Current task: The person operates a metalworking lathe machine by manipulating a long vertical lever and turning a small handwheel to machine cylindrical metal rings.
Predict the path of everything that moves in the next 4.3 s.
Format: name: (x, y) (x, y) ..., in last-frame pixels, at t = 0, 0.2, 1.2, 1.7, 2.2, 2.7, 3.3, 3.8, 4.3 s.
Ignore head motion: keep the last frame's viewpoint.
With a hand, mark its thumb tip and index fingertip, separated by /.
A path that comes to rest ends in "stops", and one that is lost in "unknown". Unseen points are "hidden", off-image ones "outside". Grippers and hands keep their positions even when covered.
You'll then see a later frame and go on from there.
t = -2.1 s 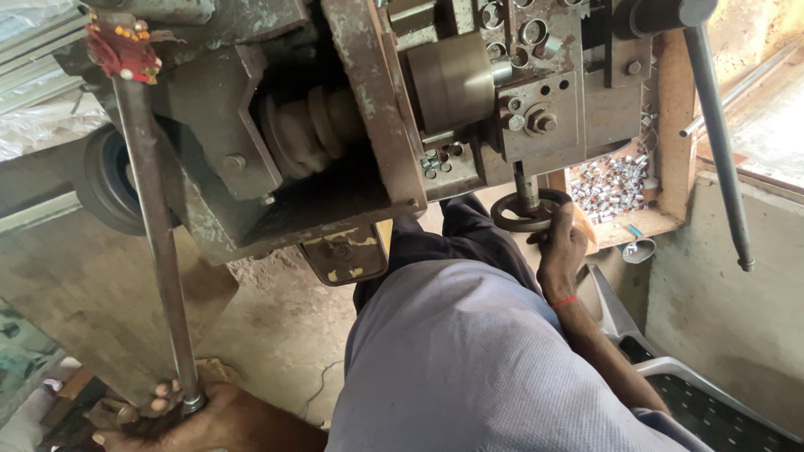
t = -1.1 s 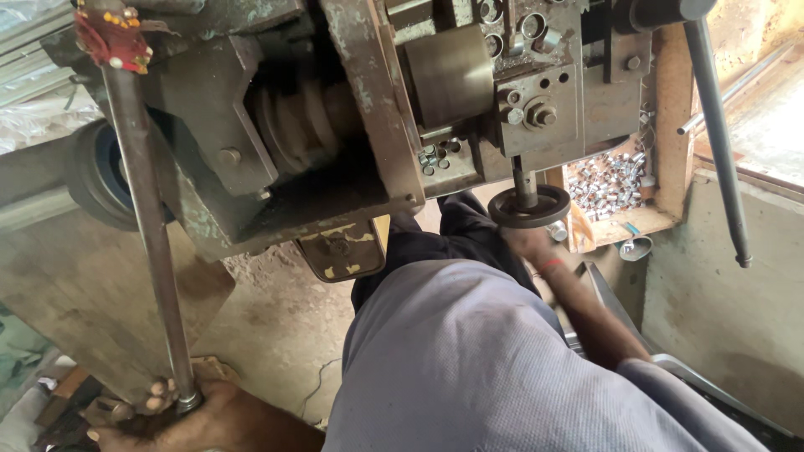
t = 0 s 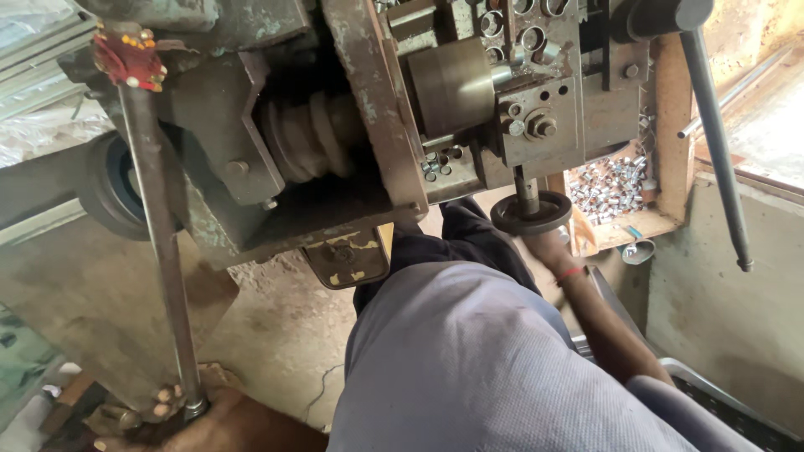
left hand: (167, 397)/(107, 436) (154, 401)/(102, 437) (161, 395)/(112, 432) (175, 399)/(122, 432) (156, 383)/(104, 434) (174, 388)/(117, 429) (153, 387)/(98, 424) (172, 398)/(126, 430) (180, 386)/(124, 441)
right hand: (515, 219)/(511, 219) (531, 225)/(515, 241) (503, 228)/(499, 230) (508, 232)/(501, 224) (533, 230)/(525, 233) (560, 213)/(533, 236) (597, 204)/(556, 232) (497, 216)/(499, 224) (504, 224)/(499, 209)

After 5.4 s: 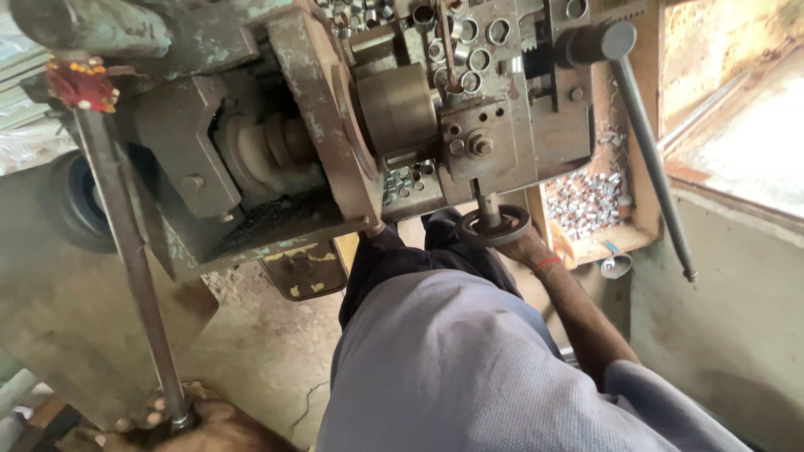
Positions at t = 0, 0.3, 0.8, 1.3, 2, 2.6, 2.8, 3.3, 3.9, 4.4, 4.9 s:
long steel lever with red cloth: (129, 249) (140, 246) (142, 234) (138, 212) (219, 114) (82, 187) outside outside outside outside outside
small black handwheel: (492, 225) (493, 226) (488, 219) (420, 213) stops
shiny metal ring: hidden hidden hidden hidden hidden (447, 124) (345, 232) (390, 223) (483, 145) (506, 119) (529, 158)
left hand: (157, 397)/(106, 414) (170, 392)/(112, 415) (107, 416)/(137, 392) (185, 363)/(168, 357) (213, 263)/(205, 256) (154, 343)/(143, 338) (118, 407)/(108, 400) (104, 399)/(111, 390) (86, 387)/(87, 376) (76, 388)/(81, 380) (78, 385)/(83, 377)
right hand: (481, 235)/(477, 227) (475, 232)/(468, 219) (471, 244)/(464, 245) (558, 164)/(576, 170) (608, 68)/(578, 52) (454, 148)/(446, 121) (363, 266)/(359, 199) (413, 256)/(382, 190) (475, 155)/(468, 137) (523, 123)/(483, 125) (562, 172)/(512, 123)

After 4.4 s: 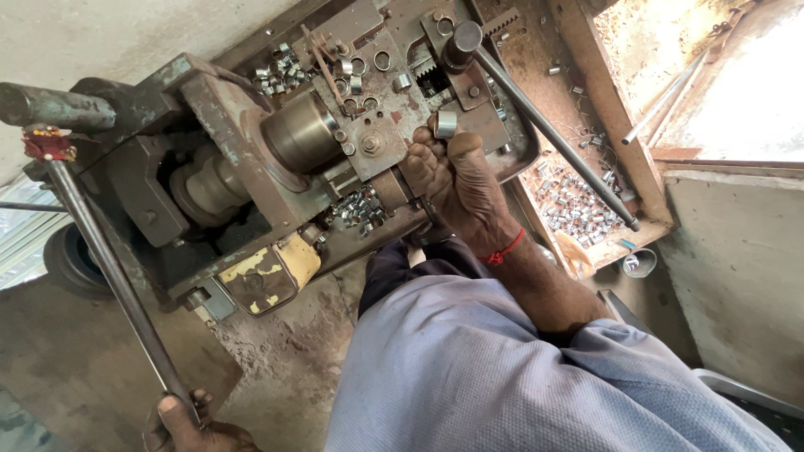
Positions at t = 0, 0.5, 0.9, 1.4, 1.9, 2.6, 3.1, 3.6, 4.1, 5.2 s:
long steel lever with red cloth: (113, 274) (116, 272) (112, 276) (117, 275) (133, 271) (133, 274) (135, 274) (135, 276) (132, 274) (130, 270)
shiny metal ring: (445, 124) (454, 139) (459, 147) (459, 155) (395, 187) (371, 190) (384, 186) (390, 186) (399, 181) (419, 173)
left hand: (166, 400)/(171, 401) (167, 398)/(172, 399) (170, 401)/(166, 403) (172, 397)/(170, 399) (175, 394)/(178, 392) stops
right hand: (458, 123)/(431, 134) (478, 140)/(436, 119) (483, 138)/(465, 159) (483, 144)/(464, 168) (413, 199)/(406, 205) (374, 205)/(400, 186) (375, 202)/(414, 167) (396, 208)/(426, 148) (401, 220)/(416, 150) (439, 173)/(424, 176)

